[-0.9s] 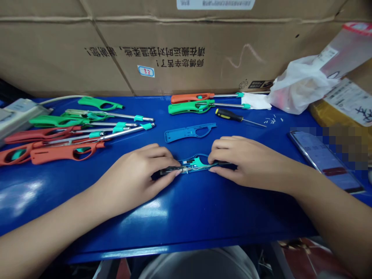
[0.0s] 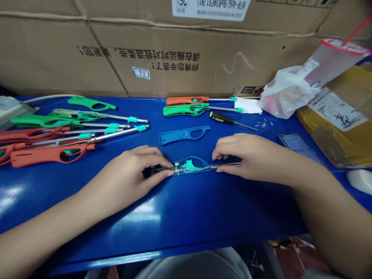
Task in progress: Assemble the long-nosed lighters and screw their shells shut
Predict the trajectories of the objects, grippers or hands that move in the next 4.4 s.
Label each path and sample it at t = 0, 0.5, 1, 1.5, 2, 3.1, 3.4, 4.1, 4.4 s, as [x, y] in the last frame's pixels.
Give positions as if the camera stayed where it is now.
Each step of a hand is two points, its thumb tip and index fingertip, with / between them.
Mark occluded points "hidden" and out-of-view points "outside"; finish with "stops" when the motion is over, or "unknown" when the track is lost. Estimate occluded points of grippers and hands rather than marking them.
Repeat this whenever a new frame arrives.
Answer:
left hand: [174, 171]/[175, 170] [173, 170]/[174, 170] [174, 170]/[174, 169] [173, 170]/[174, 169] [172, 169]/[173, 170] [172, 174]/[175, 167] [175, 180]/[190, 171] [176, 179]/[188, 172] [176, 178]/[187, 172]
right hand: [220, 167]/[217, 165] [219, 165]/[216, 169] [220, 165]/[212, 167] [226, 167]/[213, 168] [229, 171]/[213, 169] [205, 165]/[203, 171] [205, 166]/[203, 173] [206, 166]/[200, 165] [213, 161]/[211, 163]

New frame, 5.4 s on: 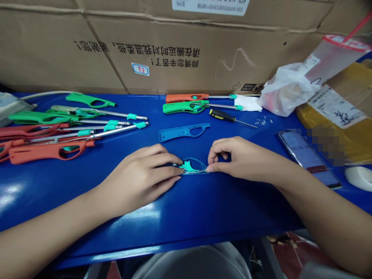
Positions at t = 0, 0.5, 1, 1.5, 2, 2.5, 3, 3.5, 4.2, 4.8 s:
left hand: [177, 177]/[185, 174] [177, 172]/[186, 163] [177, 168]/[184, 161] [178, 173]/[190, 166] [176, 172]/[189, 167] [175, 172]/[190, 168] stops
right hand: [205, 169]/[211, 168] [215, 161]/[215, 166] [212, 159]/[215, 164] [200, 162]/[205, 158] [209, 160]/[206, 159] [208, 163]/[204, 160] [206, 165]/[204, 160] [206, 164]/[204, 160] [202, 165]/[203, 161] [203, 165]/[200, 162]

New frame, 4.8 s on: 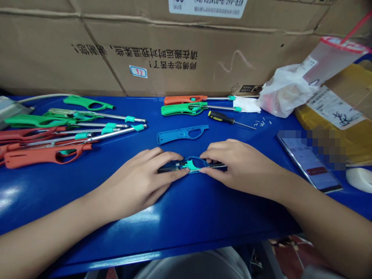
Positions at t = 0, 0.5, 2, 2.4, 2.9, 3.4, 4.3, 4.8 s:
blue lighter shell half: [182, 133] [182, 133] [182, 133] [182, 133] [182, 135] [180, 142] [180, 163] [179, 167]
left hand: [172, 178]/[191, 172] [172, 179]/[190, 172] [172, 173]/[180, 169] [172, 167]/[177, 164] [163, 144]/[167, 132] [152, 142]/[161, 139] [165, 174]/[168, 161] [166, 179]/[168, 165]
right hand: [202, 168]/[199, 165] [207, 164]/[200, 163] [209, 167]/[213, 170] [207, 157]/[211, 162] [208, 136]/[202, 125] [209, 146]/[205, 145] [209, 167]/[214, 162] [210, 169]/[213, 166]

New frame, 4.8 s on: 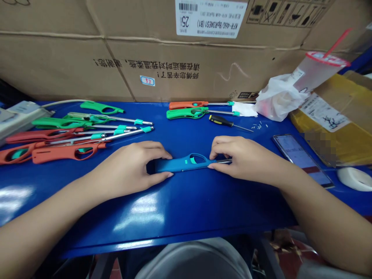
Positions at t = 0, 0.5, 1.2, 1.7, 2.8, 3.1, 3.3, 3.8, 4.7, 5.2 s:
blue long-nosed lighter body: [189, 167] [189, 167] [189, 167] [189, 168] [188, 156] [188, 156] [187, 155] [188, 165] [184, 144] [185, 152]
blue lighter shell half: [183, 163] [181, 164] [182, 163] [182, 164] [185, 154] [185, 154] [184, 153] [185, 161] [179, 146] [180, 154]
left hand: [172, 173]/[173, 162] [171, 172]/[173, 162] [171, 175]/[173, 163] [172, 176]/[173, 165] [174, 164]/[167, 164] [173, 164]/[168, 164] [172, 163]/[166, 164] [179, 170]/[176, 167] [165, 153]/[156, 158] [172, 158]/[165, 167]
right hand: [211, 165]/[213, 163] [211, 166]/[214, 164] [212, 165]/[214, 164] [213, 167]/[214, 166] [205, 155]/[205, 153] [203, 155]/[206, 154] [203, 156]/[204, 151] [192, 165]/[191, 160] [231, 138]/[226, 138] [211, 149]/[211, 150]

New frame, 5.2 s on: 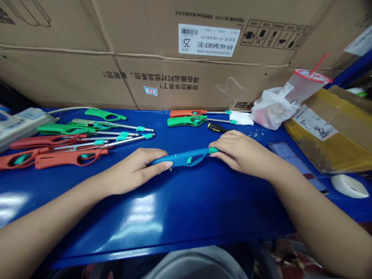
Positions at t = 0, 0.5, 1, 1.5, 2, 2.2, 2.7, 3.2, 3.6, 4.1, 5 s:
blue long-nosed lighter body: [186, 159] [182, 163] [186, 165] [188, 155] [187, 157] [186, 160] [188, 158] [188, 161] [191, 162] [193, 165] [195, 166]
black and yellow screwdriver: [220, 129] [220, 129] [220, 129] [220, 129] [220, 129] [220, 129] [220, 129] [220, 129] [218, 127] [223, 136] [274, 104]
left hand: [174, 164]/[166, 173] [175, 157]/[178, 173] [178, 173]/[185, 164] [172, 163]/[177, 158] [174, 161]/[174, 166] [174, 163]/[174, 168] [178, 161]/[181, 163] [179, 170]/[182, 158] [180, 171]/[184, 159] [180, 173]/[182, 164] [172, 176]/[171, 168]
right hand: [210, 156]/[210, 156] [199, 170]/[190, 156] [198, 168]/[192, 163] [219, 156]/[217, 151] [210, 160]/[211, 160] [208, 164]/[211, 166] [204, 160]/[207, 161] [202, 161]/[203, 162] [214, 139]/[212, 131] [214, 138]/[213, 134] [262, 105]/[270, 96]

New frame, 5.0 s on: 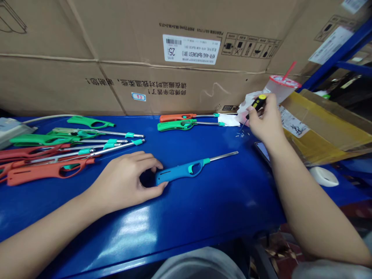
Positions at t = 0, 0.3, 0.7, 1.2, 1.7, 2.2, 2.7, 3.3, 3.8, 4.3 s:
blue long-nosed lighter body: [186, 170] [186, 170] [194, 174] [193, 176] [193, 176] [193, 176] [193, 176] [193, 176] [191, 177] [190, 178]
black and yellow screwdriver: [255, 108] [255, 108] [232, 111] [195, 136] [199, 136] [202, 136] [198, 136] [197, 142] [185, 157] [183, 162]
small silver screw: hidden hidden [197, 144] [160, 167] [164, 166] [164, 161] [161, 159] [164, 175] [162, 182] [162, 182]
left hand: [164, 182]/[162, 173] [163, 182]/[163, 175] [171, 187]/[173, 177] [171, 174]/[170, 164] [168, 169]/[169, 170] [166, 161]/[170, 163] [164, 159]/[168, 161] [166, 163]/[165, 162] [174, 192]/[178, 169] [174, 192]/[180, 175]
right hand: [245, 108]/[251, 100] [244, 107]/[252, 99] [235, 99]/[238, 94] [200, 124]/[202, 124] [206, 123]/[207, 124] [210, 123]/[212, 126] [206, 121]/[210, 127] [201, 124]/[206, 128] [187, 149]/[190, 143] [186, 162]/[185, 150]

